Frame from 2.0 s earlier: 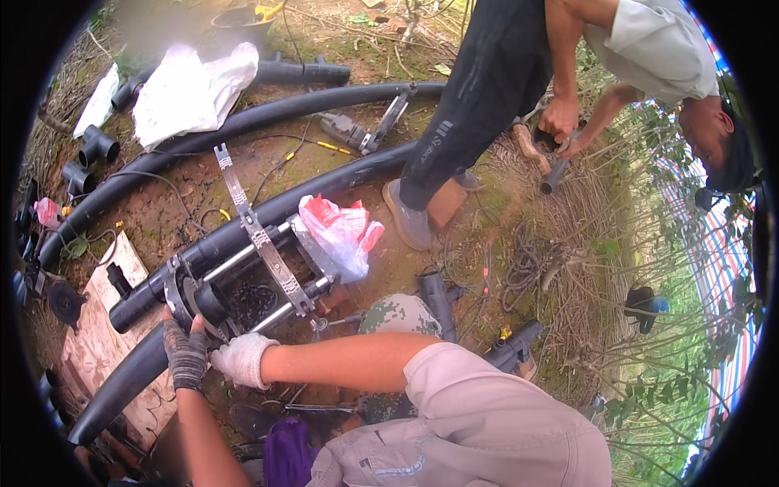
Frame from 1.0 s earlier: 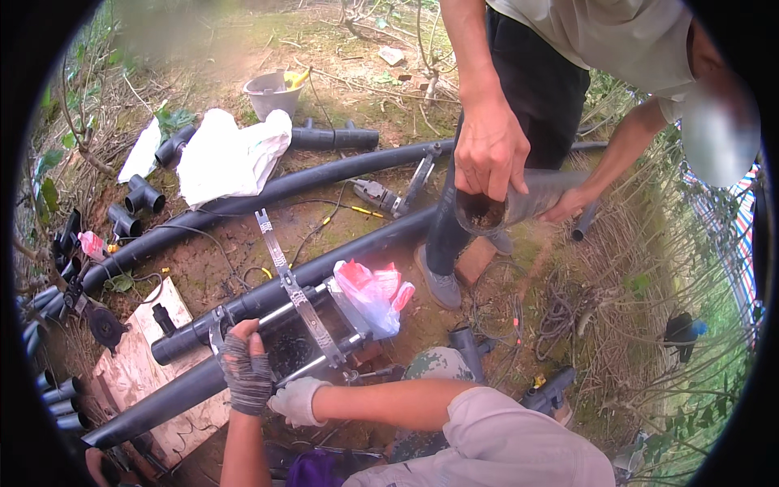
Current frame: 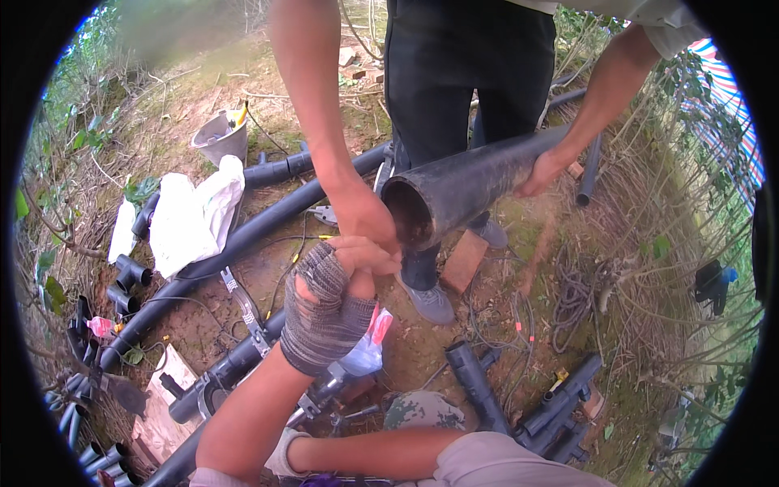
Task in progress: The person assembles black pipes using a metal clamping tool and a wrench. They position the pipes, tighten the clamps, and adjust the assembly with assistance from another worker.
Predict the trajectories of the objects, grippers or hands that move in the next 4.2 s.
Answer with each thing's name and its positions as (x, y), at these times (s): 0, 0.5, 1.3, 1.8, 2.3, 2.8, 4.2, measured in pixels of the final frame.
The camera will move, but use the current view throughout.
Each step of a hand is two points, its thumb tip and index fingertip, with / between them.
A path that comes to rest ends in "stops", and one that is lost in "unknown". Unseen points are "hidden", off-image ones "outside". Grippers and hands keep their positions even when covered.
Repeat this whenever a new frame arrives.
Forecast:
long dusty black pipe: (481, 177) (495, 213) (503, 266) (508, 235) (473, 248) (480, 252) (530, 236)
left hand: (374, 271)/(390, 258) (427, 282)/(438, 264) (449, 308)/(446, 320) (451, 261)/(447, 271) (386, 276)/(382, 288) (403, 336)/(407, 325) (423, 376)/(423, 360)
right hand: (273, 463)/(257, 457) (280, 482)/(263, 472) outside (299, 413)/(292, 401) (482, 273)/(440, 255) (493, 282)/(448, 259) (512, 270)/(487, 262)

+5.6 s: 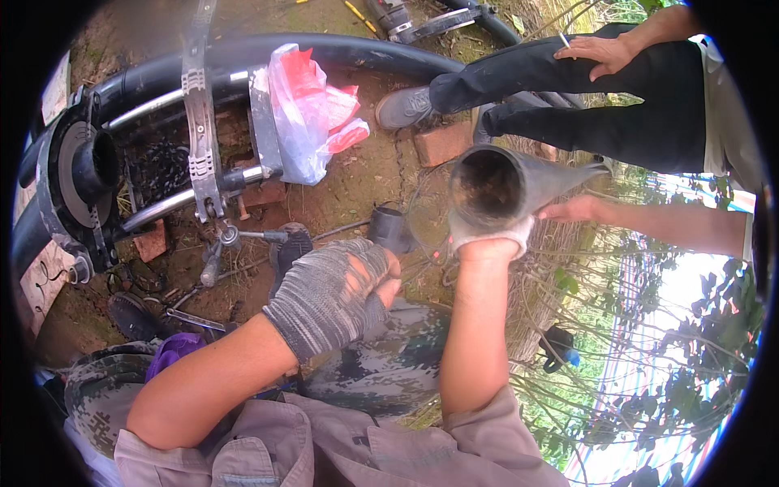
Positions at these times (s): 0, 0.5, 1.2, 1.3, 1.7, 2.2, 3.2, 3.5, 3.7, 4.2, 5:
long dusty black pipe: (536, 185) (500, 222) stops
left hand: (394, 294)/(383, 277) (229, 376)/(220, 329) (144, 349)/(135, 301) (149, 353)/(138, 301) (164, 371)/(148, 315) (155, 364)/(138, 313) (174, 358)/(179, 335) (167, 324)/(166, 290) (169, 325)/(165, 288) (159, 325)/(150, 288) (163, 305)/(151, 272)
right hand: (525, 190)/(504, 162) (341, 177)/(348, 158) (110, 392)/(90, 358) (112, 388)/(98, 358) (90, 355)/(87, 323) (90, 350)/(85, 320) (103, 339)/(86, 318) (114, 322)/(87, 284) (125, 306)/(94, 266) (116, 290)/(129, 275) (126, 241)/(109, 198)

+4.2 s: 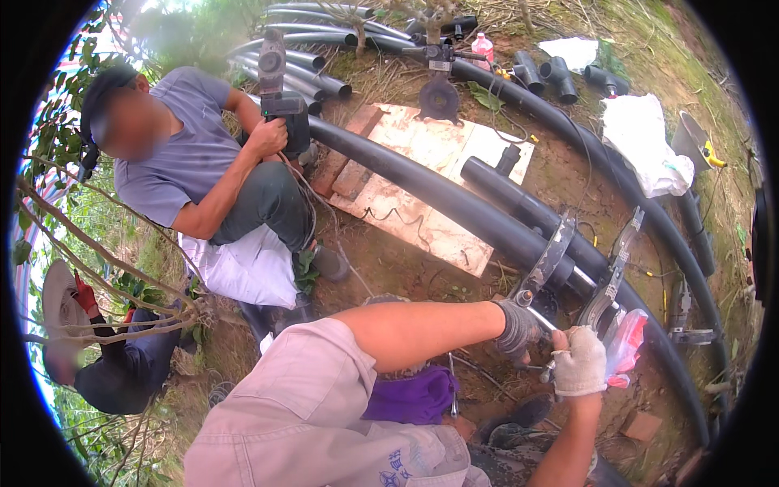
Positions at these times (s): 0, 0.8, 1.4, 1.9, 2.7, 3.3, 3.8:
left hand: (522, 363)/(525, 346) (527, 359)/(525, 341) (520, 345)/(526, 334) (480, 318)/(497, 315) (483, 318)/(499, 314) (481, 317)/(498, 311) (486, 321)/(504, 318)
right hand: (559, 336)/(567, 340) (586, 332)/(595, 313) (558, 329)/(570, 315) (512, 336)/(524, 327) stops

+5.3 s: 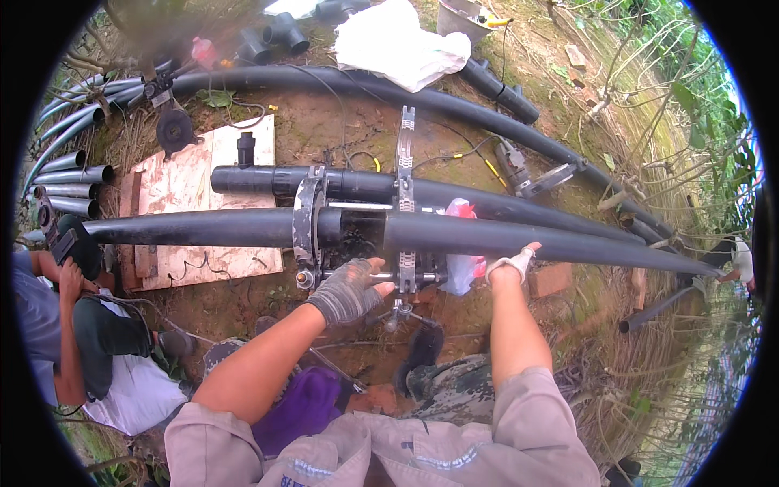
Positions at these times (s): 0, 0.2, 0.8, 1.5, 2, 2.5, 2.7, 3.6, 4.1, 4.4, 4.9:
long dusty black pipe: (536, 242) (531, 231) (545, 301) (545, 301) (545, 301) (545, 301) (545, 301) (560, 309) (559, 302) (526, 283) (526, 283)
red and white plastic bag: (463, 265) (463, 265) (464, 245) (488, 279) (482, 281) (479, 286) (476, 306) (456, 309) stops
left hand: (388, 291)/(380, 266) (392, 301)/(386, 284) (376, 340)/(375, 316) (375, 345)/(372, 320) (376, 358)/(380, 320) (372, 355)/(375, 315) (376, 351)/(380, 312) (380, 347)/(381, 311) (372, 353)/(375, 316) (376, 347)/(375, 312) (375, 340)/(372, 306)
right hand: (541, 243)/(517, 233) (567, 237)/(546, 226) (488, 284)/(500, 261) (471, 330)/(461, 306) (474, 328)/(471, 302) (474, 327)/(470, 303) (486, 335)/(482, 312) (512, 340)/(497, 304) (519, 332)/(511, 300) (499, 281)/(512, 256) (492, 322)/(498, 309)

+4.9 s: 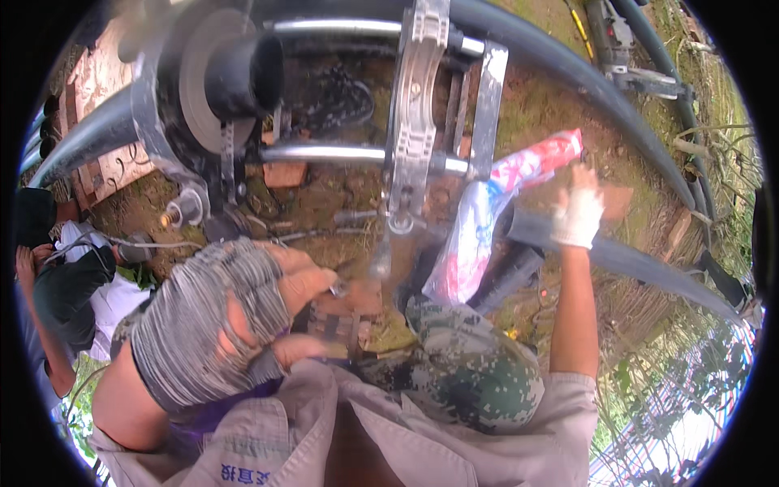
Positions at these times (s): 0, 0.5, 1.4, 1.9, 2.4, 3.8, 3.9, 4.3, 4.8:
long dusty black pipe: (609, 253) (612, 267) (618, 295) (632, 255) (637, 222) (678, 207) (671, 210) (617, 170) (641, 191)
left hand: (319, 348)/(319, 268) (327, 350)/(318, 268) (313, 377)/(310, 295) (317, 361)/(311, 277) (319, 334)/(316, 260) (331, 377)/(329, 323) (327, 372)/(322, 319) (317, 372)/(309, 299) (322, 324)/(323, 249)
right hand: (525, 229)/(537, 211) (539, 223)/(550, 211) (542, 269)/(573, 244) (590, 254)/(571, 253) (600, 195)/(585, 199) (646, 114)/(616, 107) (607, 94)/(582, 96) (506, 80)/(496, 90) (548, 169)/(561, 154)

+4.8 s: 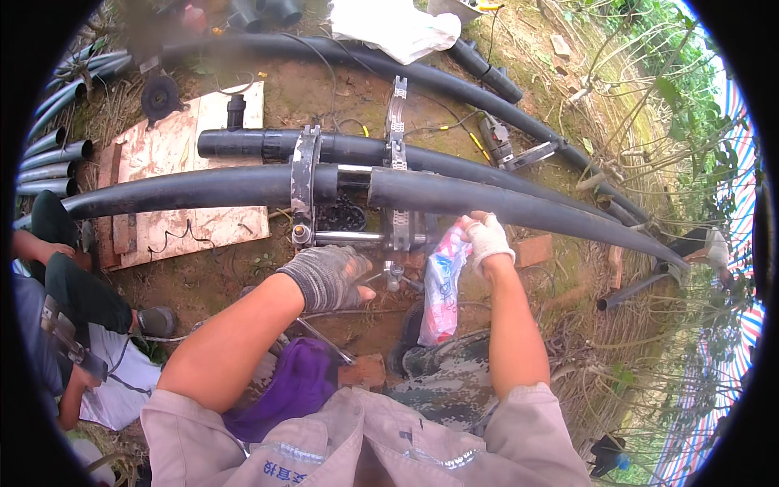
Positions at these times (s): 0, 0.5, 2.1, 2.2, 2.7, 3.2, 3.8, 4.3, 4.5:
long dusty black pipe: (517, 207) (521, 210) (500, 209) (500, 209) (500, 209) (465, 205) (451, 214) (456, 218) (470, 218)
hinged metal clamp jaw: (397, 107) (397, 107) (397, 107) (397, 107) (397, 107) (397, 107) (409, 121) (406, 122) (407, 108)
left hand: (371, 296)/(365, 264) (352, 282)/(346, 264) (375, 309)/(363, 277) (357, 275)/(344, 248) (366, 254)/(342, 225) (385, 182)/(355, 171) (401, 180)/(380, 174) stops
right hand: (464, 218)/(472, 213) (453, 218)/(465, 210) (418, 240)/(430, 235) (404, 267)/(418, 260) (405, 248)/(413, 251) (429, 135)/(432, 136) (411, 96)/(414, 100) (410, 94)/(414, 92) (419, 82)/(430, 80)

